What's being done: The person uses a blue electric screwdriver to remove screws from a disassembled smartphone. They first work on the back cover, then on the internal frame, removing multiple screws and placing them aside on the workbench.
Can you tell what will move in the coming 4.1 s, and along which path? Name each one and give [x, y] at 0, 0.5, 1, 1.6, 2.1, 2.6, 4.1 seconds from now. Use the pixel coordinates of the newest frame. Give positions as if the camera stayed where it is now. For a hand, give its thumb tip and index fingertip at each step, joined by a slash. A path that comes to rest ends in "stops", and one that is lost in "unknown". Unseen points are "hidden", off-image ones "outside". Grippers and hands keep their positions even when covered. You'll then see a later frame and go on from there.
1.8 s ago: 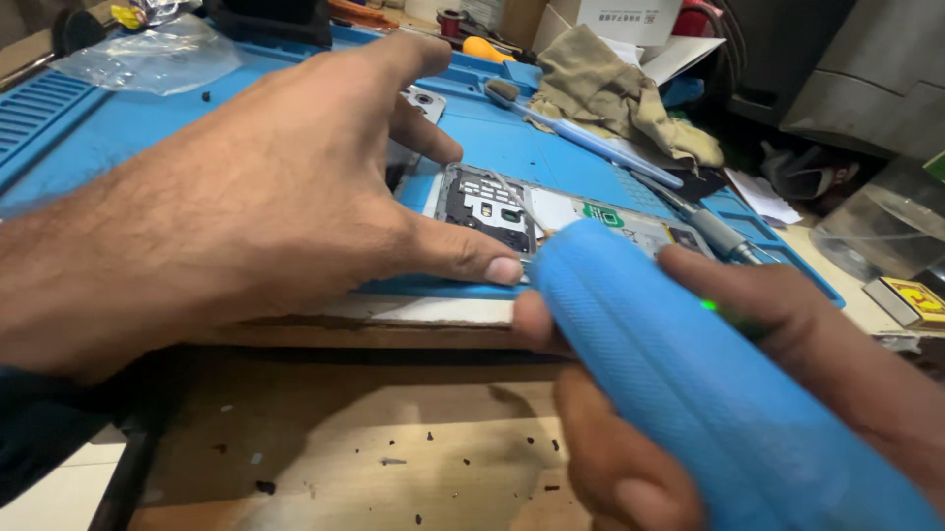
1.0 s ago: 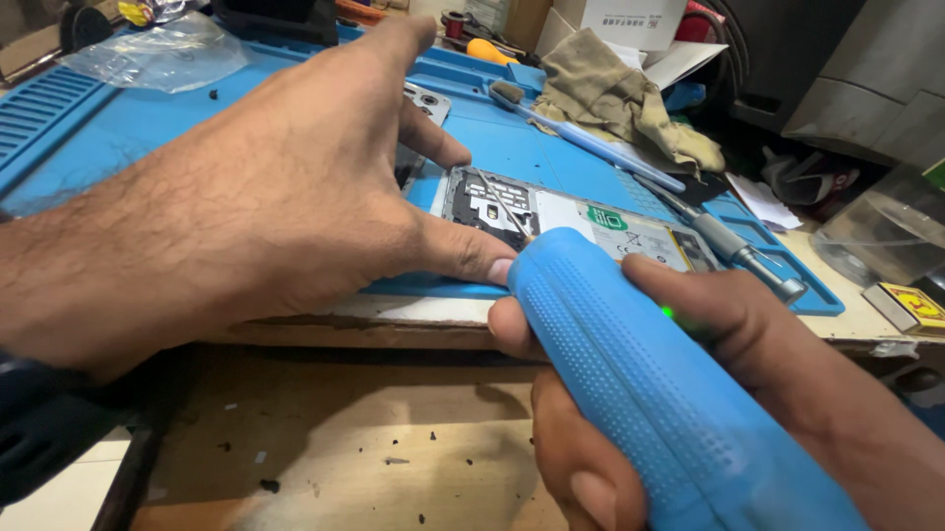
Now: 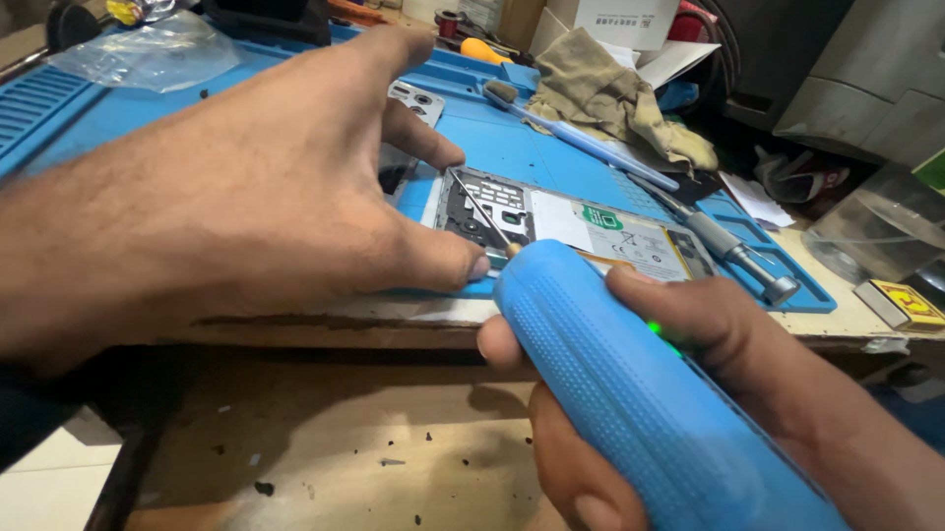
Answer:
blue electric screwdriver: [638, 391] [647, 405] [687, 420] [725, 449] [757, 451] [794, 459] [799, 454]
left hand: [456, 271]/[401, 71] [436, 257]/[388, 39] [432, 264]/[393, 31] [418, 268]/[392, 36] [406, 258]/[397, 45] [398, 255]/[399, 46] [405, 257]/[395, 46]
right hand: [660, 295]/[529, 370] [644, 293]/[520, 371] [679, 308]/[554, 401] [703, 325]/[581, 420] [731, 369]/[734, 406] [746, 374]/[754, 409] [754, 365]/[758, 405]

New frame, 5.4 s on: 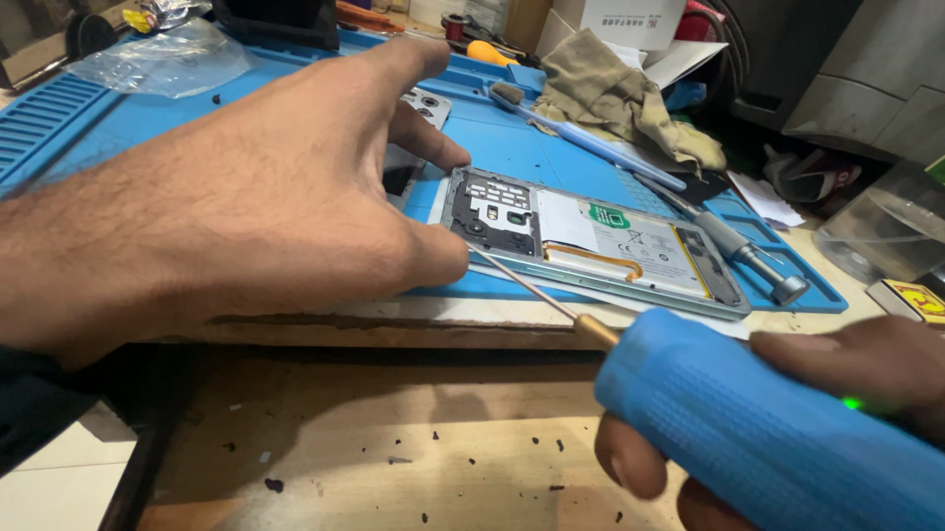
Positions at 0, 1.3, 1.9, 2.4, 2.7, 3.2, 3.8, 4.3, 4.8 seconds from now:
blue electric screwdriver: [783, 435] [742, 359] [736, 360] [712, 373] [713, 365] [705, 363] [711, 364] [700, 370] [715, 379]
left hand: [415, 258]/[409, 54] [422, 258]/[405, 51] [440, 255]/[408, 45] [425, 254]/[400, 51] [425, 253]/[392, 41] [427, 252]/[383, 32] [427, 255]/[382, 39] [427, 259]/[380, 41] [424, 256]/[380, 60]
right hand: [724, 335]/[641, 451] [678, 235]/[561, 345] [660, 235]/[555, 342] [646, 241]/[533, 351] [664, 231]/[542, 343] [653, 224]/[541, 330] [651, 226]/[540, 331] [644, 229]/[550, 331] [660, 231]/[542, 324]

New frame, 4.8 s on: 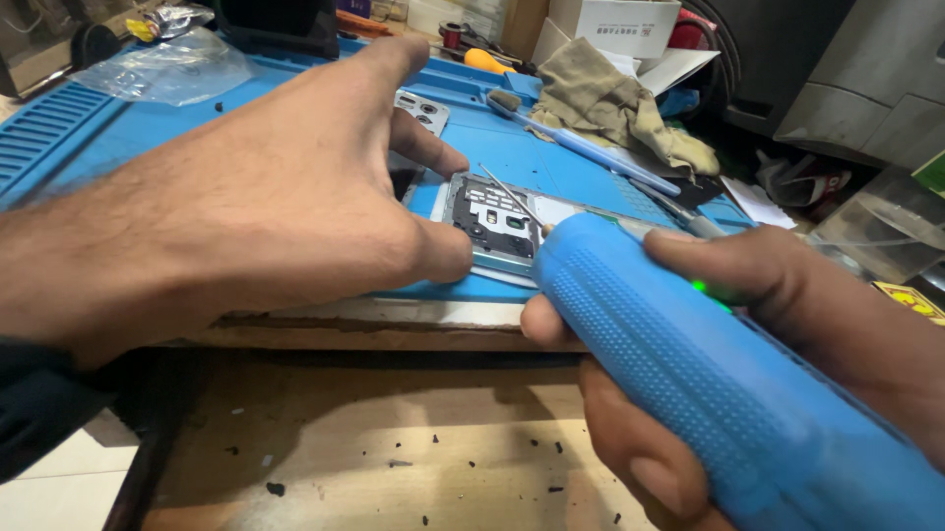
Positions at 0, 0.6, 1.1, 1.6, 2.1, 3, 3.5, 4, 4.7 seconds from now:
blue electric screwdriver: [706, 376] [736, 415] [760, 437] [799, 478] [789, 487] [700, 490] [769, 480] [614, 425] [618, 414]
left hand: [426, 259]/[383, 70] [446, 110]/[463, 131] [431, 138]/[428, 147] [448, 156]/[426, 161] [373, 109]/[361, 96] [531, 128]/[520, 167] [507, 116]/[495, 137] [488, 279]/[455, 58] [490, 277]/[446, 42]
right hand: [653, 235]/[541, 325] [716, 282]/[570, 369] [761, 326]/[602, 395] [827, 372]/[649, 421] [816, 400]/[651, 426] [746, 478]/[628, 455] [810, 412]/[666, 417] [671, 285]/[505, 339] [652, 267]/[490, 366]

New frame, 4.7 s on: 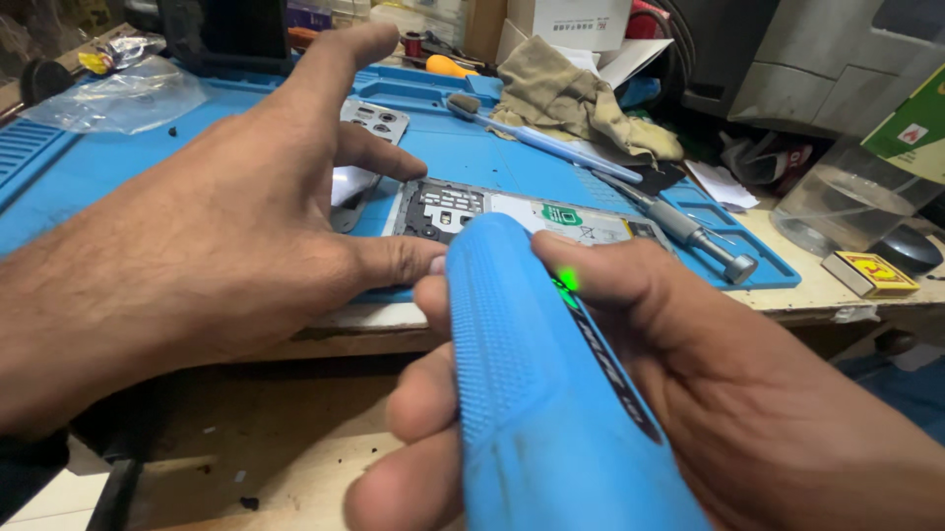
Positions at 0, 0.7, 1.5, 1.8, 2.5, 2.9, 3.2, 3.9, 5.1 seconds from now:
blue electric screwdriver: [543, 391] [751, 418] [840, 431] [851, 429] [859, 438] [871, 441] [856, 432] [858, 455] [860, 449]
left hand: [435, 269]/[370, 37] [426, 269]/[358, 58] [514, 263]/[456, 136] [570, 286]/[520, 157] [564, 286]/[489, 181] [575, 286]/[497, 190] [573, 283]/[504, 190] [568, 175]/[587, 155] [463, 105]/[432, 138]
right hand: [569, 239]/[414, 354] [767, 289]/[616, 330] [837, 315]/[675, 355] [849, 317]/[689, 359] [862, 331]/[707, 376] [876, 337]/[713, 374] [861, 333]/[704, 373] [821, 390]/[687, 411] [749, 429]/[650, 422]

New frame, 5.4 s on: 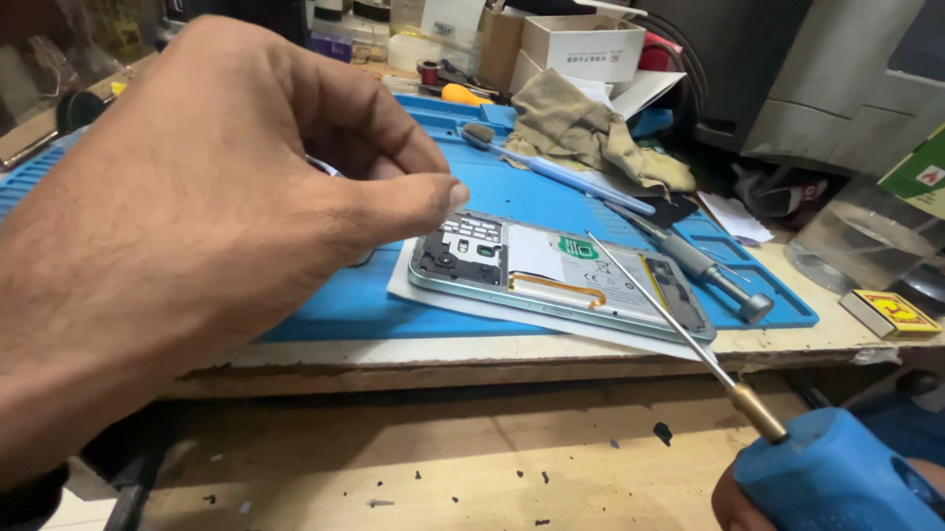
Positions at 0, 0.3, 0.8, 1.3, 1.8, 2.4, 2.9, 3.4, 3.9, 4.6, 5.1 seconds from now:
blue electric screwdriver: [842, 487] [812, 485] [767, 486] [767, 460] [736, 460] [735, 453] [724, 446] [734, 433] [721, 436] [741, 433] [749, 434]
left hand: [410, 209]/[383, 217] [455, 217]/[458, 206] [512, 259]/[501, 277] [490, 199]/[482, 228] [483, 222]/[486, 250] [487, 232]/[494, 256] [476, 205]/[488, 237] [461, 204]/[462, 229] [451, 217]/[446, 231] [466, 174]/[472, 192] [476, 174]/[483, 201]
right hand: [763, 475]/[661, 459] [764, 475]/[664, 459] [763, 465]/[663, 449] [742, 447]/[653, 434] [732, 459]/[648, 439] [732, 461]/[650, 438] [738, 459]/[654, 434] [743, 461]/[660, 431] [720, 478]/[653, 441] [758, 463]/[668, 440] [753, 469]/[678, 437]

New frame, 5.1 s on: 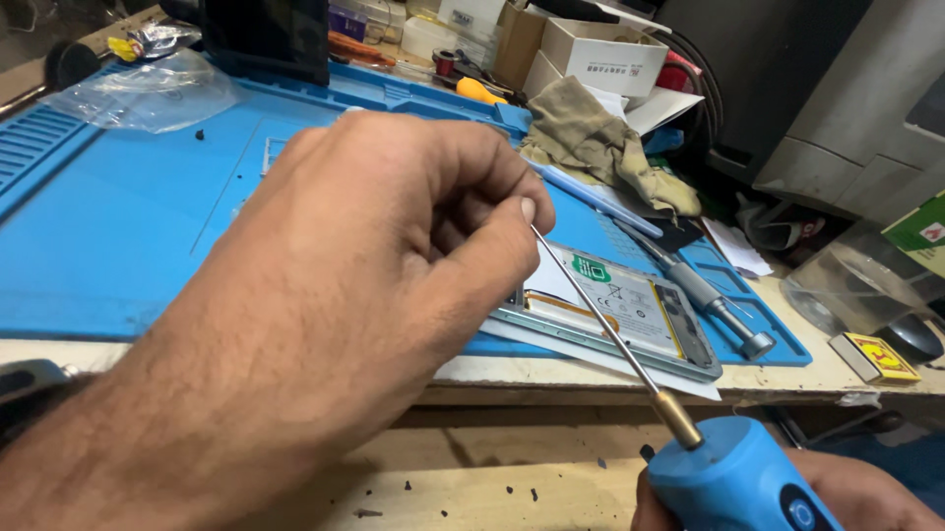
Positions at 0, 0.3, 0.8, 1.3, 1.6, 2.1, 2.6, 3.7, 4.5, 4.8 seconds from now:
blue electric screwdriver: [746, 490] [739, 486] [727, 480] [716, 486] [706, 488] [711, 481] [780, 473] [791, 502] stops
left hand: [520, 220]/[517, 242] [516, 203]/[488, 261] [514, 202]/[488, 270] [516, 194]/[501, 257] [493, 201]/[477, 264] [525, 166]/[507, 217] [555, 149]/[541, 169] [591, 145]/[556, 218] [481, 118]/[503, 178] [513, 122]/[519, 163]
right hand: outside/[670, 480] outside/[671, 481] [788, 518]/[676, 479] [771, 518]/[668, 476] [732, 530]/[648, 472] [789, 474]/[644, 447] [813, 498]/[670, 449] [819, 512]/[678, 458] [828, 505]/[679, 456] [822, 498]/[677, 452]

